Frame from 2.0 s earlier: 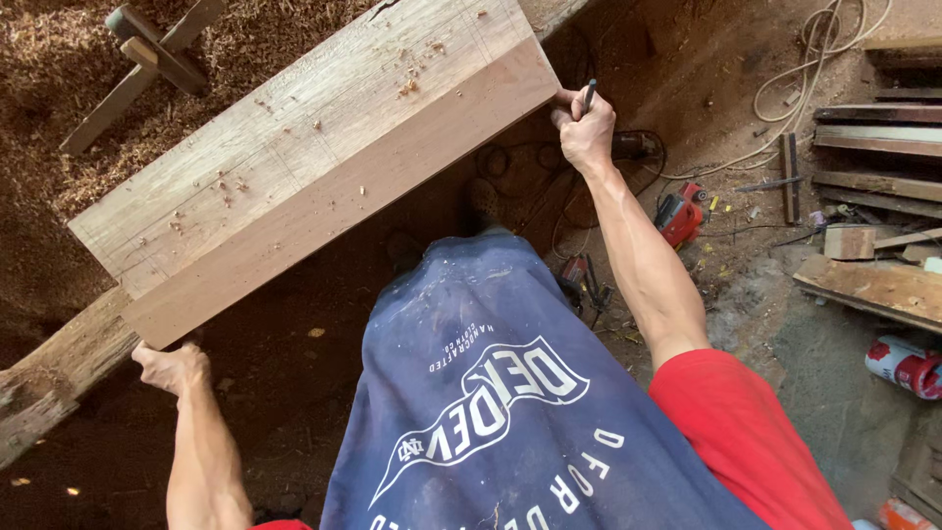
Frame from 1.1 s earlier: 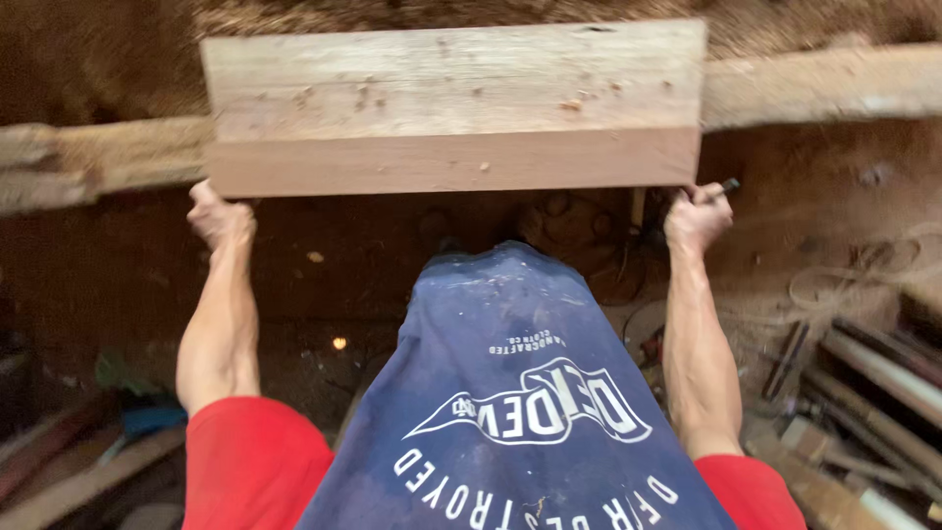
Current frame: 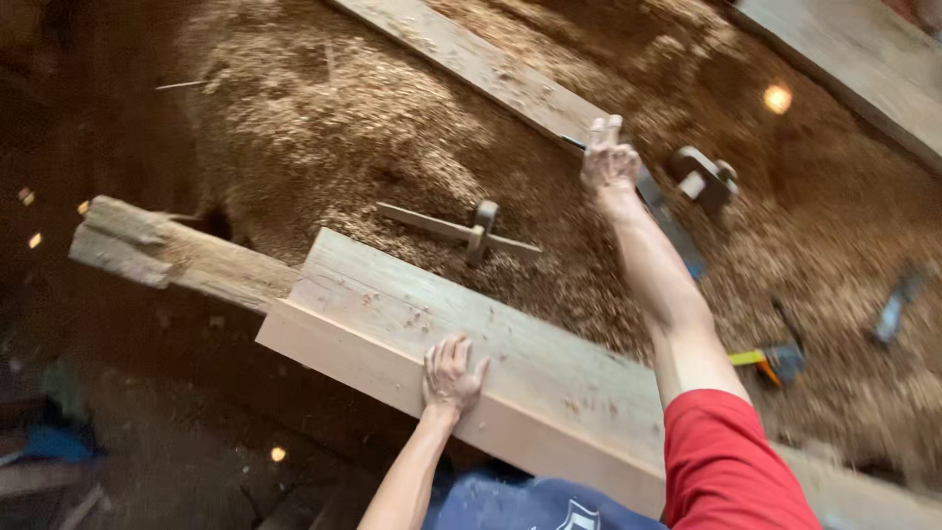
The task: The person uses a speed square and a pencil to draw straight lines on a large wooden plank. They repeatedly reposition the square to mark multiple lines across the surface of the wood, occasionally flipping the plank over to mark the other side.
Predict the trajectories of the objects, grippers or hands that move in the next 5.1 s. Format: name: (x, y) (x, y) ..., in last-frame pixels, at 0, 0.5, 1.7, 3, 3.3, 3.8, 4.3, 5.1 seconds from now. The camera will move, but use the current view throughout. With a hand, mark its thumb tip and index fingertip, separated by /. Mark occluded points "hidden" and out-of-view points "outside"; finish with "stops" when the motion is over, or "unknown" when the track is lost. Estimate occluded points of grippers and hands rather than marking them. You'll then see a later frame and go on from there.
dark pencil: (575, 143) (618, 118) outside (506, 483) (511, 443) (599, 445) outside outside
narrow planed wooden plank: (471, 59) (479, 62) (495, 388) (413, 462) (450, 429) (472, 411) (489, 415) (501, 418)
left hand: (486, 360)/(469, 342) (480, 361)/(465, 344) (456, 296)/(494, 293) (404, 446)/(415, 425) (429, 394)/(408, 414) (443, 420)/(421, 432) (430, 429)/(463, 360) (425, 423)/(464, 369)
right hand: (594, 166)/(606, 121) (602, 143)/(603, 158) outside outside/(508, 507) (502, 469)/(529, 452) (594, 445)/(598, 438) outside/(667, 526) outside

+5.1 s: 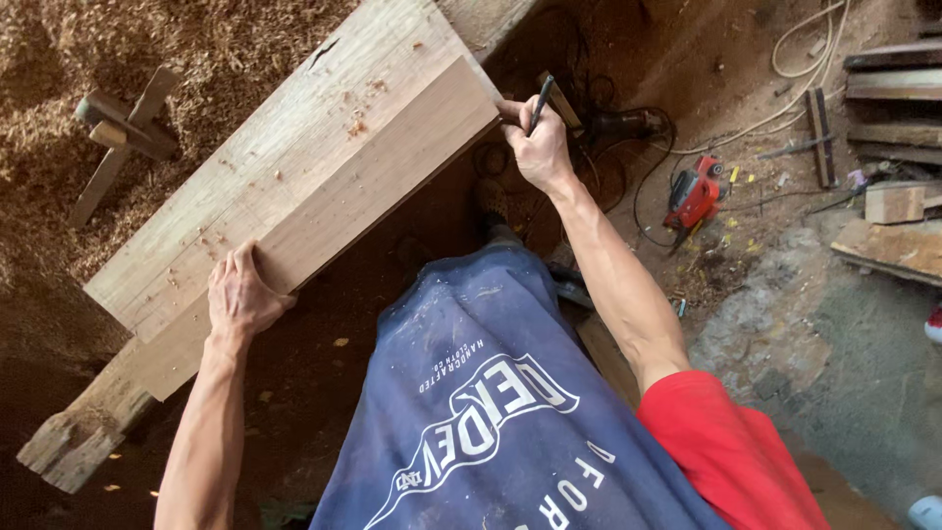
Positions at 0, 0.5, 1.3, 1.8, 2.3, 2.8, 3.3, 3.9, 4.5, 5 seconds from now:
dark pencil: (540, 105) (542, 101) (431, 182) (360, 234) (250, 319) (239, 324) (233, 331) (239, 334) (240, 352) (246, 351)
narrow planed wooden plank: (324, 225) (325, 217) (288, 236) (285, 296) (260, 318) (235, 336) (233, 342) (212, 361) (217, 372) (223, 372)
left hand: (292, 302)/(248, 242) (315, 285)/(263, 218) (308, 272)/(268, 229) (311, 319)/(254, 322) (257, 410)/(249, 412) (213, 399)/(191, 392) (218, 408)/(194, 394) (191, 423)/(207, 399) (195, 429)/(209, 405) (192, 431)/(211, 406)
right hand: (509, 128)/(528, 131) (500, 120)/(528, 122) (465, 119)/(482, 121) (351, 254)/(355, 234) (288, 328)/(248, 309) (274, 330)/(228, 318) (263, 332)/(219, 323) (249, 334)/(223, 328) (258, 353)/(226, 346) (255, 349)/(231, 343)

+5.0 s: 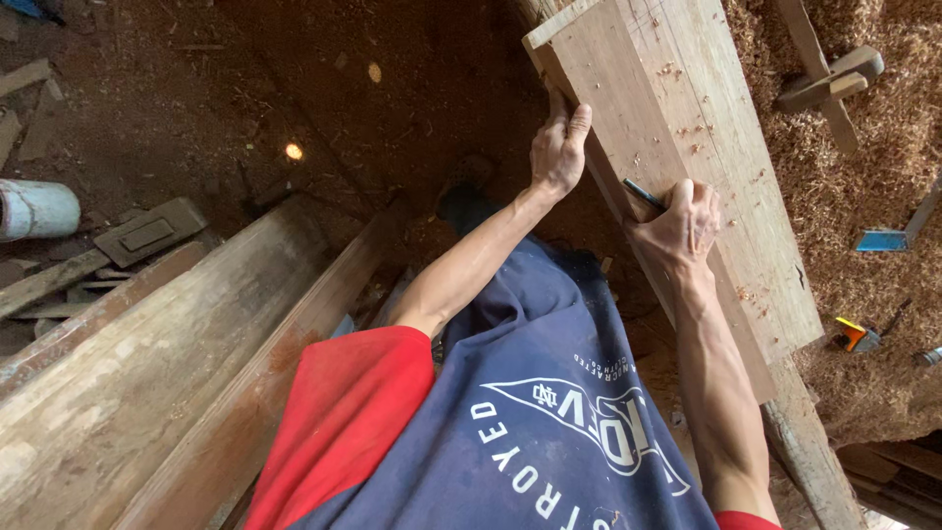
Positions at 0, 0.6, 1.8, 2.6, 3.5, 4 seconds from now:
dark pencil: (643, 196) (646, 225) (697, 395) (709, 402) (703, 388) hidden
narrow planed wooden plank: (655, 188) (672, 221) (670, 266) (666, 254) (665, 234) (672, 235)
left hand: (585, 104)/(551, 79) (593, 109)/(559, 71) (576, 34)/(574, 34) (542, 43)/(559, 21) (541, 28)/(556, 7) (546, 10)/(547, 22)
right hand: (641, 206)/(672, 199) (632, 228)/(666, 237) (696, 397)/(705, 393) (690, 383)/(710, 389) (692, 384)/(698, 377) (695, 383)/(710, 375)

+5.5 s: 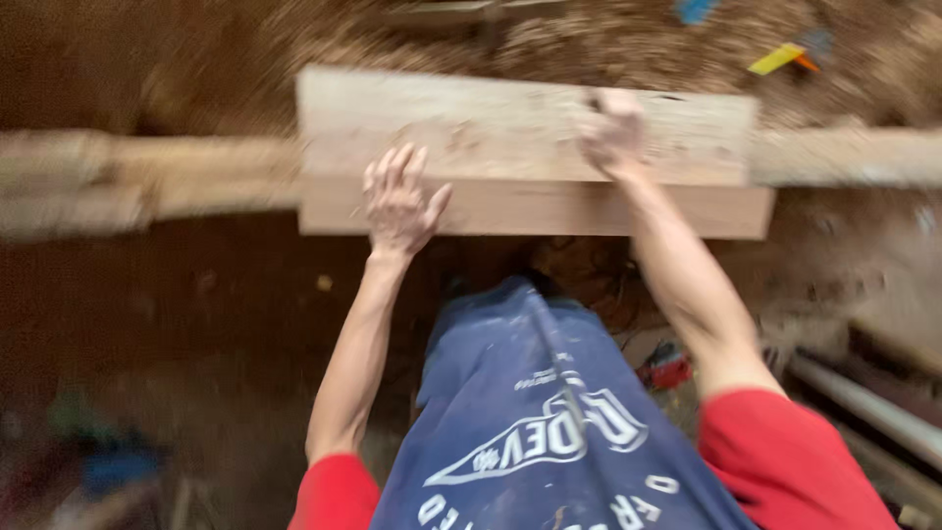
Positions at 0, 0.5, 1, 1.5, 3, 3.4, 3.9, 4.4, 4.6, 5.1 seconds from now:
dark pencil: hidden hidden (760, 41) (930, 278) (718, 303) (706, 290) (692, 310) (698, 293) (696, 288) (695, 279)
narrow planed wooden plank: (533, 208) (529, 218) (509, 232) (561, 206) (596, 173) stops
blue-handled try square: (695, 10) outside outside outside (742, 219) (735, 222) (745, 231) stops
left hand: (444, 190)/(419, 156) (489, 178)/(465, 163) (491, 180)/(463, 165) (614, 184)/(606, 165) (672, 214)/(675, 204) (670, 214)/(678, 205) (683, 222)/(687, 215) stops
right hand: (595, 111)/(599, 104) (710, 3)/(717, 18) outside (895, 232)/(902, 241) (718, 295)/(708, 290) (712, 288)/(705, 282) (698, 309)/(692, 305) (700, 293)/(698, 290) (700, 289)/(697, 285) (700, 278)/(695, 276)

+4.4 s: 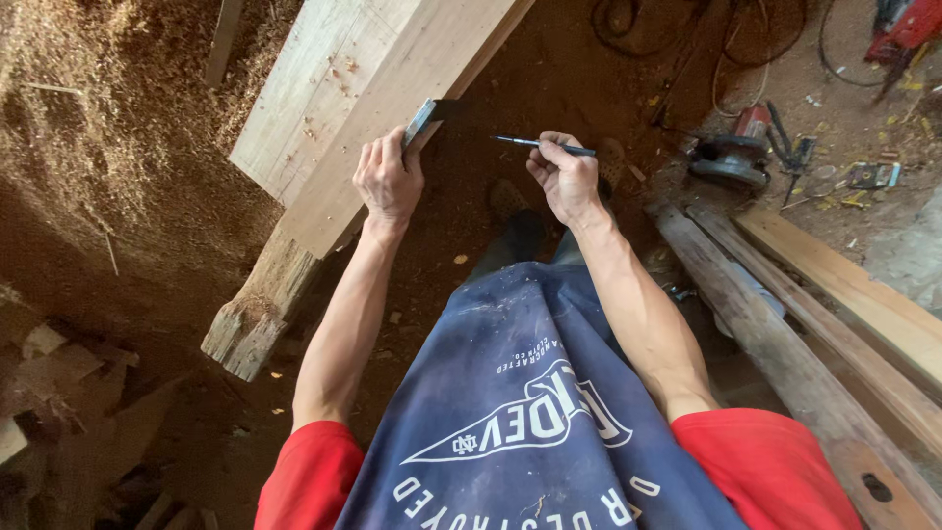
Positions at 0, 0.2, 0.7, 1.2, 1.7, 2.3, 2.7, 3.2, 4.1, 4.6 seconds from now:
dark pencil: (546, 144) (539, 140) (530, 131) (500, 106) (508, 112) (539, 126) (537, 135) (522, 115) (536, 87) (552, 131)
blue-handled try square: (425, 119) (424, 117) (426, 114) (424, 111) (421, 109) (426, 114) (426, 115) (425, 115) (418, 114) (440, 86)
left hand: (410, 139)/(399, 129) (411, 140)/(401, 126) (415, 136)/(401, 126) (415, 130)/(401, 122) (415, 129)/(399, 121) (413, 135)/(400, 123) (415, 133)/(400, 126) (415, 131)/(401, 125) (412, 131)/(396, 126) (423, 112)/(411, 97)
right hand: (547, 142)/(546, 137) (545, 137)/(541, 132) (534, 125)/(532, 123) (518, 103)/(512, 102) (501, 107)/(499, 106) (555, 118)/(549, 119) (553, 129)/(549, 128) (536, 109)/(531, 110) (559, 84)/(549, 83) (570, 124)/(564, 124)

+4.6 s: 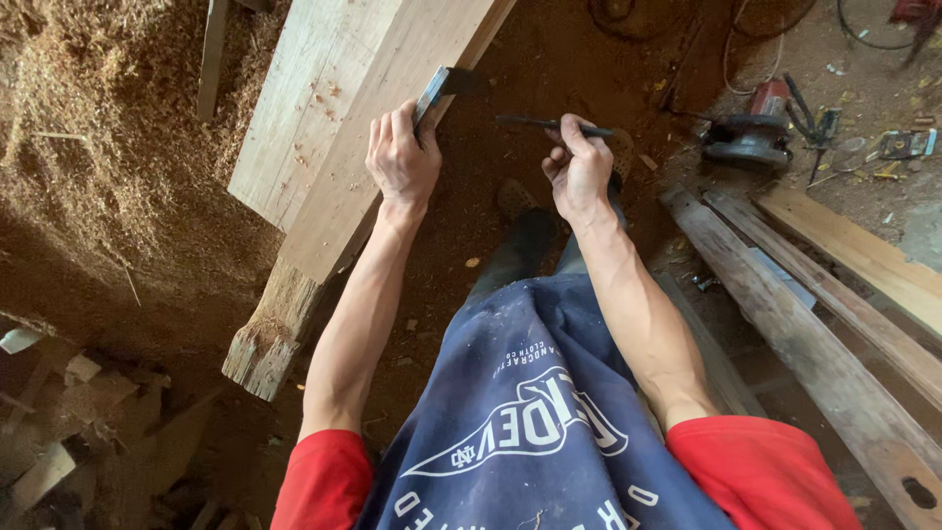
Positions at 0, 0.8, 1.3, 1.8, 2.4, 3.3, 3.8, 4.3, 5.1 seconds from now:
dark pencil: (555, 125) (543, 116) (512, 84) (523, 78) (556, 96) (539, 85) (534, 75) (565, 62) (599, 75)
blue-handled try square: (439, 90) (435, 93) (438, 92) (436, 89) (439, 80) (441, 90) (441, 85) (432, 96) (444, 6)
left hand: (424, 118)/(410, 104) (427, 113)/(410, 109) (430, 111)/(413, 106) (429, 110)/(413, 104) (429, 101)/(413, 96) (433, 107)/(419, 102) (432, 106)/(416, 100) (420, 116)/(409, 112) (435, 41)/(423, 32)
right hand: (573, 117)/(567, 118) (555, 104)/(549, 109) (532, 77)/(523, 83) (536, 75)/(531, 75) (575, 88)/(567, 89) (550, 74)/(541, 79) (538, 71)/(537, 72) (589, 54)/(577, 57) (611, 66)/(607, 70)

